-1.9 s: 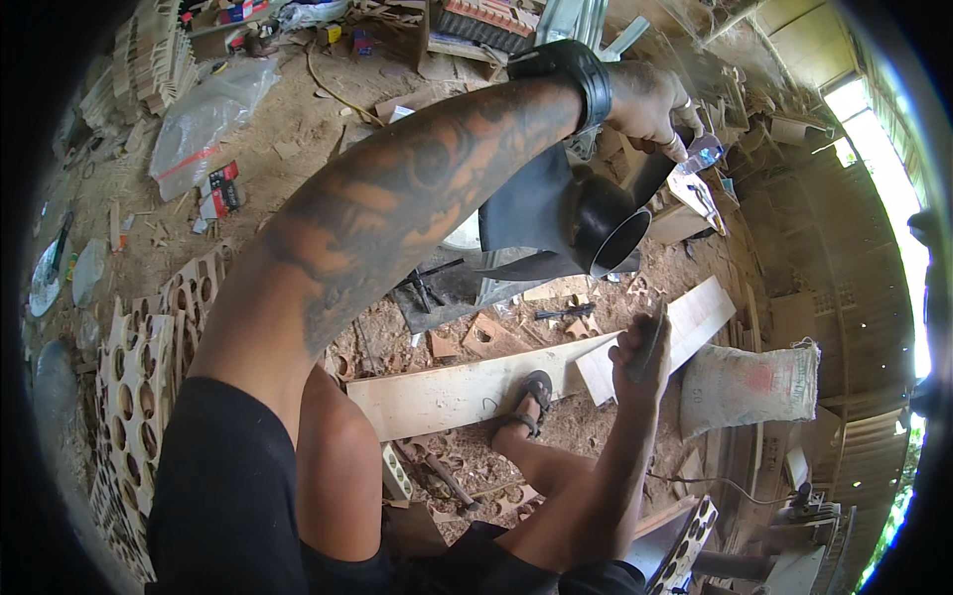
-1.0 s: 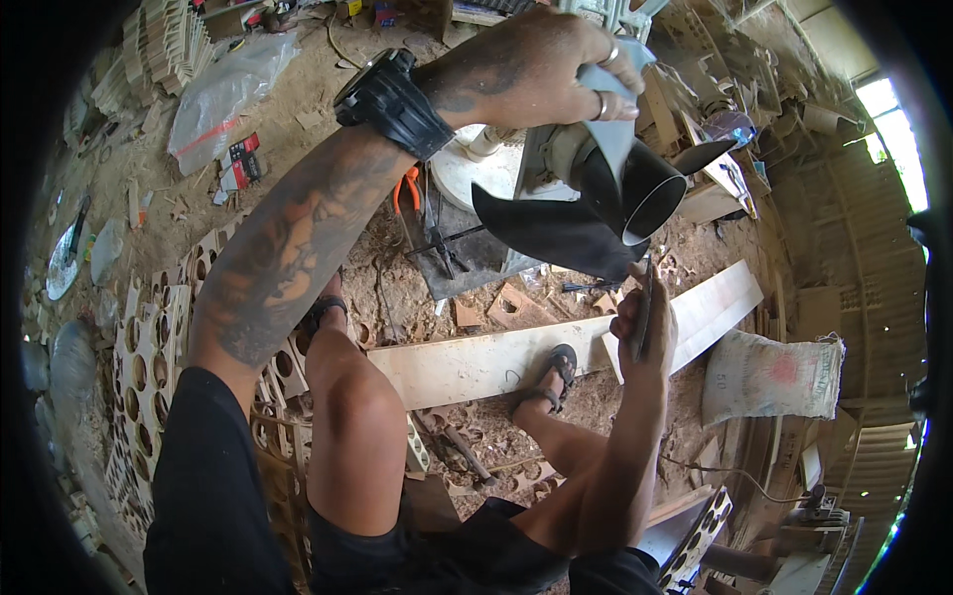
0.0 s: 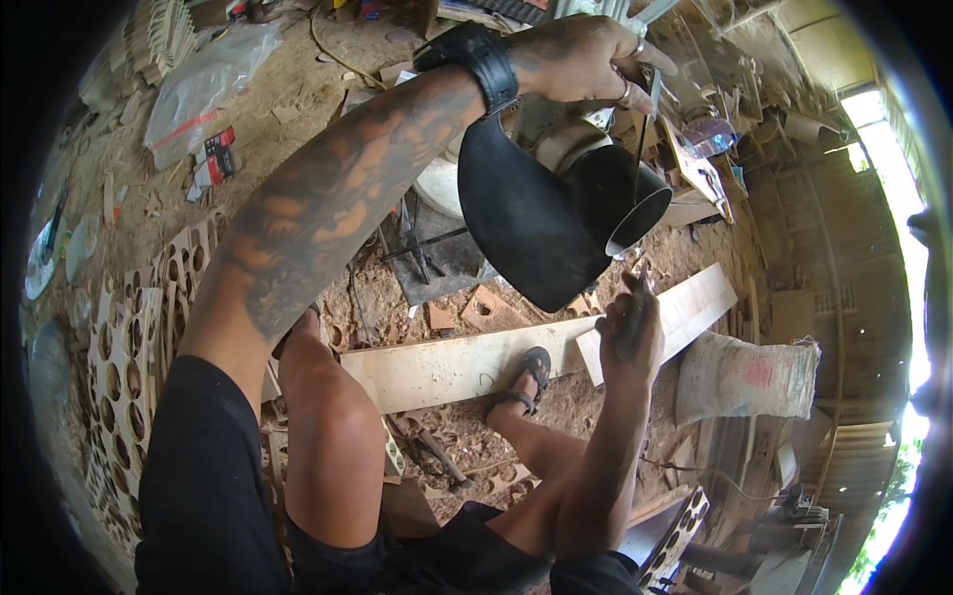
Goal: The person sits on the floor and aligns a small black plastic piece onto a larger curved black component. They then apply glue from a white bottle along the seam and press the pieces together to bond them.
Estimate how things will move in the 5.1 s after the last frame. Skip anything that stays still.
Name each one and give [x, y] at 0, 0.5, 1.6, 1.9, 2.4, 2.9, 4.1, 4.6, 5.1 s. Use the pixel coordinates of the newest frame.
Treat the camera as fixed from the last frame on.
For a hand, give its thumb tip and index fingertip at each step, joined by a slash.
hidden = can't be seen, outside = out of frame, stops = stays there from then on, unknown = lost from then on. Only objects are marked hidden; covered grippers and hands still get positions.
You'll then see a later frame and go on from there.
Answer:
black three-blade fan propeller: [605, 195] [655, 218] [614, 189] [608, 187] [603, 188] stops
small black plastic blade fragment: [634, 315] [717, 202] [546, 182] [552, 217] [542, 223] [532, 219] [509, 283] [533, 234] [525, 252]
left hand: [647, 107]/[668, 74] [662, 177]/[639, 136] [547, 156]/[541, 135] [552, 168]/[543, 161] [523, 163]/[507, 152] [517, 163]/[497, 153] [485, 203]/[508, 215] [532, 173]/[516, 194] [530, 182]/[520, 204]
right hand: [649, 287]/[627, 276] [700, 228]/[718, 226] [599, 262]/[602, 242] [598, 262]/[602, 244] [601, 261]/[604, 245] stops

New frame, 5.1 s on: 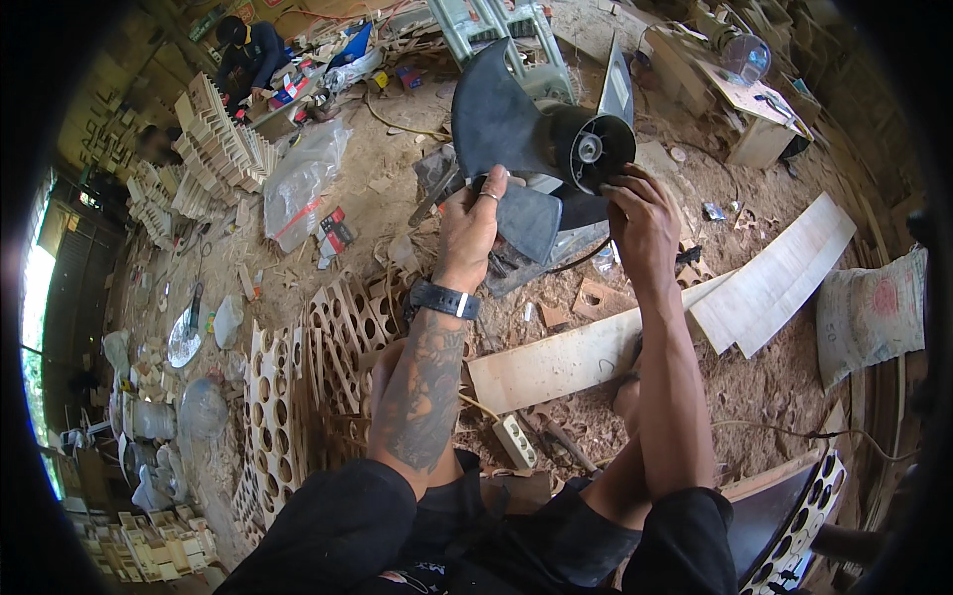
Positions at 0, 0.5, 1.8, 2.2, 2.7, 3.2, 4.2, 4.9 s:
small black plastic blade fragment: [526, 219] [486, 187] [509, 201] [516, 206] [513, 203] [506, 191] [497, 173] [496, 170]
left hand: [495, 167]/[512, 186] [480, 207]/[493, 206] [546, 194]/[548, 191] [542, 193]/[556, 194] [540, 188]/[550, 190] [543, 169]/[540, 172] [538, 149]/[540, 162] [534, 146]/[529, 154]

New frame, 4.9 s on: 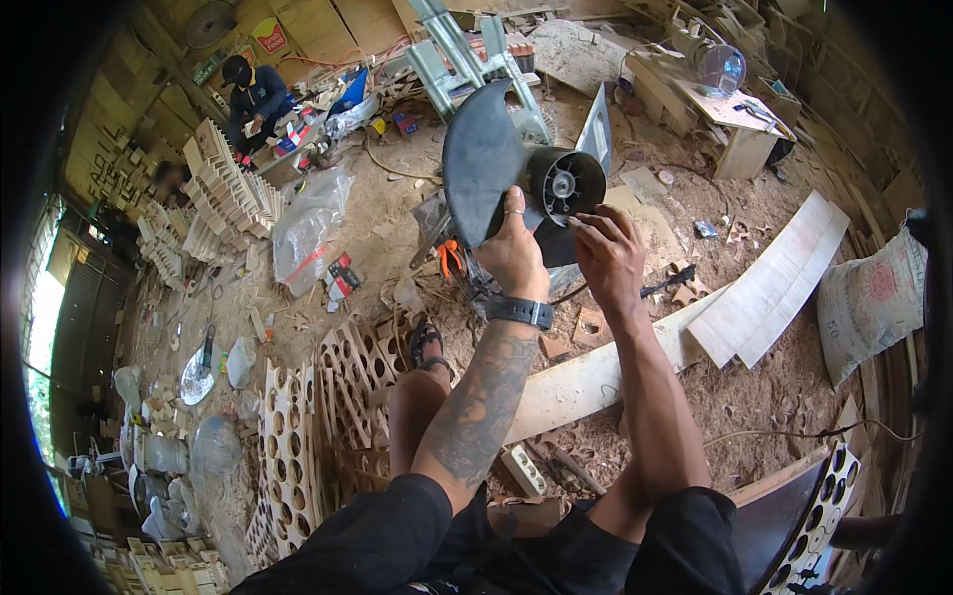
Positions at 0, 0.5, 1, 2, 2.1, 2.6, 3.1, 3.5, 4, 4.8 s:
small black plastic blade fragment: [481, 213] [481, 217] [480, 218] [501, 243] [494, 239] [503, 247] [514, 255] stops
left hand: [512, 188]/[511, 195] [514, 191]/[514, 201] [509, 191]/[512, 205] [461, 218]/[472, 220] [449, 211]/[457, 215] [462, 227]/[464, 236] [472, 243]/[473, 250] [471, 246]/[474, 249] [474, 249]/[475, 255] [479, 250]/[481, 256]
right hand: [580, 236]/[575, 221] [581, 235]/[577, 221] [582, 234]/[576, 221] [542, 221]/[540, 234] [540, 219]/[538, 234] [549, 225]/[547, 235] [560, 228]/[558, 232] stops

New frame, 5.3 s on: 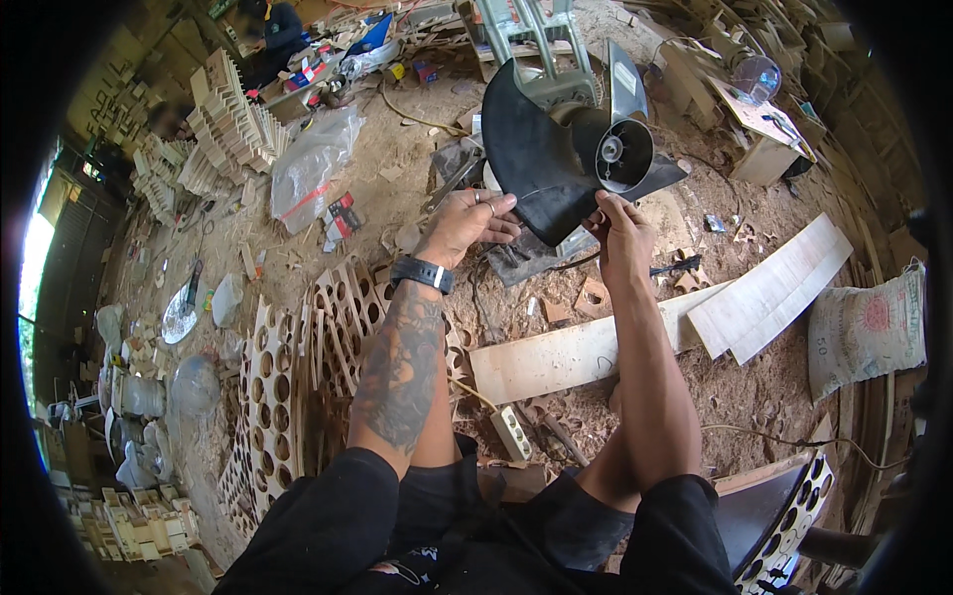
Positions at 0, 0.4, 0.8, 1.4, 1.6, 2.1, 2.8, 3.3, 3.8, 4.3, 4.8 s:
black three-blade fan propeller: [599, 147] [598, 146] [597, 146] [598, 146] [598, 146] [597, 146] [598, 146] [606, 145] [591, 139] outside hidden
small black plastic blade fragment: [554, 213] [557, 213] [558, 214] [560, 216] [561, 218] [560, 218] [562, 214] [568, 217] [747, 225] [304, 6] [172, 24]
left hand: [511, 199]/[511, 207] [510, 200]/[512, 208] [512, 202]/[514, 211] [518, 206]/[515, 218] [517, 207]/[516, 219] [517, 208]/[517, 218] [520, 206]/[521, 215] [530, 208]/[532, 216] [509, 178]/[490, 195] [246, 30]/[276, 43] [174, 25]/[181, 38]
right hand: [603, 192]/[598, 198] [605, 192]/[601, 197] [607, 191]/[603, 197] [608, 193]/[604, 196] [608, 195]/[604, 196] [606, 200]/[606, 198] [609, 196]/[610, 197] [603, 196]/[602, 197] [769, 167]/[759, 187] outside [178, 20]/[186, 23]

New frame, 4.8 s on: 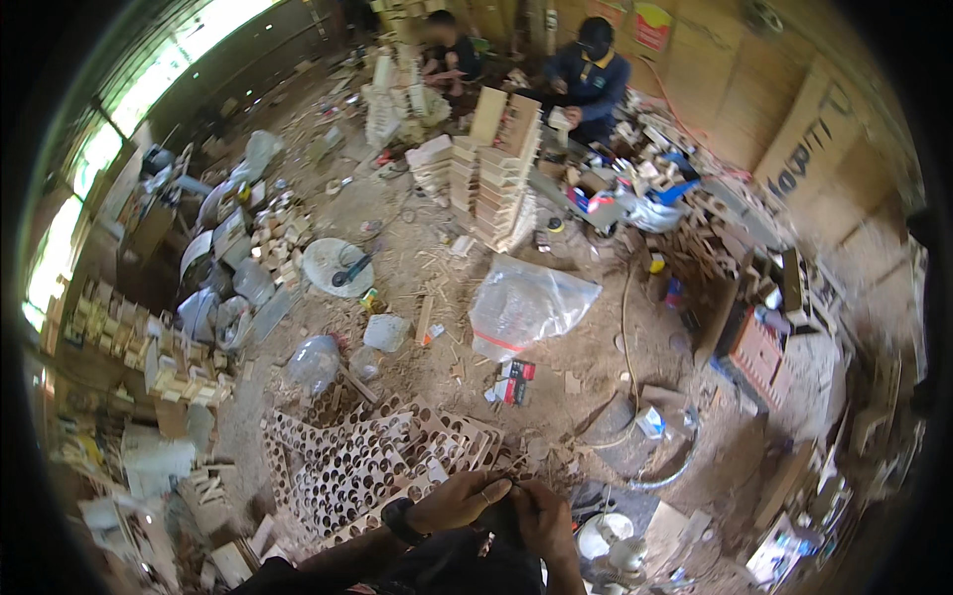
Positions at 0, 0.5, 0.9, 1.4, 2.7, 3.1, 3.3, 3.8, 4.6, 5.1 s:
small black plastic blade fragment: [502, 516] [371, 246] [409, 219] [366, 164] [302, 124] [272, 135] [266, 146] hidden hidden hidden
small white glue bottle: hidden hidden hidden hidden hidden [369, 82] [369, 82] [380, 95] [342, 26] outside
left hand: [504, 486]/[503, 491] [351, 241]/[361, 251] [397, 213]/[392, 210] [365, 153]/[363, 163] [302, 123]/[303, 126] [267, 134]/[267, 135] [259, 144]/[261, 147] [303, 129]/[305, 133] [316, 99]/[318, 104] [314, 74]/[316, 78]
right hand: [511, 491]/[516, 490] [521, 377]/[524, 374] [559, 252]/[566, 254] [378, 151]/[387, 159] [339, 108]/[345, 111] [330, 104]/[336, 107] [336, 95]/[339, 98] [383, 94]/[386, 96] [339, 23]/[341, 23] outside

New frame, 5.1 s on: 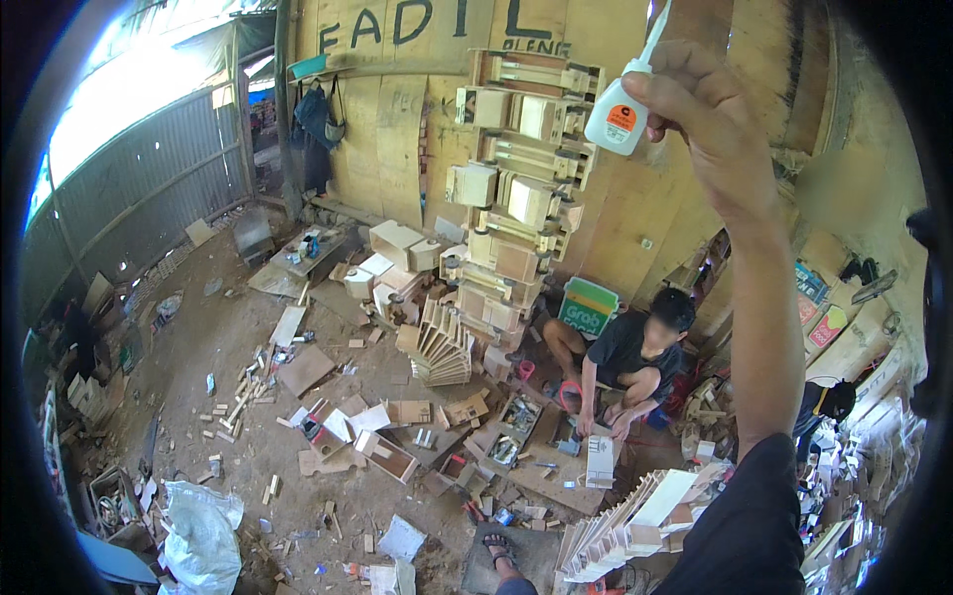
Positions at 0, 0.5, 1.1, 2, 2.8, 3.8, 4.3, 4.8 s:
small white glue bottle: [619, 112] [750, 95] [509, 568] hidden hidden hidden hidden hidden
left hand: [424, 519]/[431, 523] [421, 513]/[427, 517] [445, 590]/[452, 546] outside unknown
right hand: [642, 85]/[632, 73] [831, 90]/[776, 21] [514, 583]/[513, 565] outside unknown

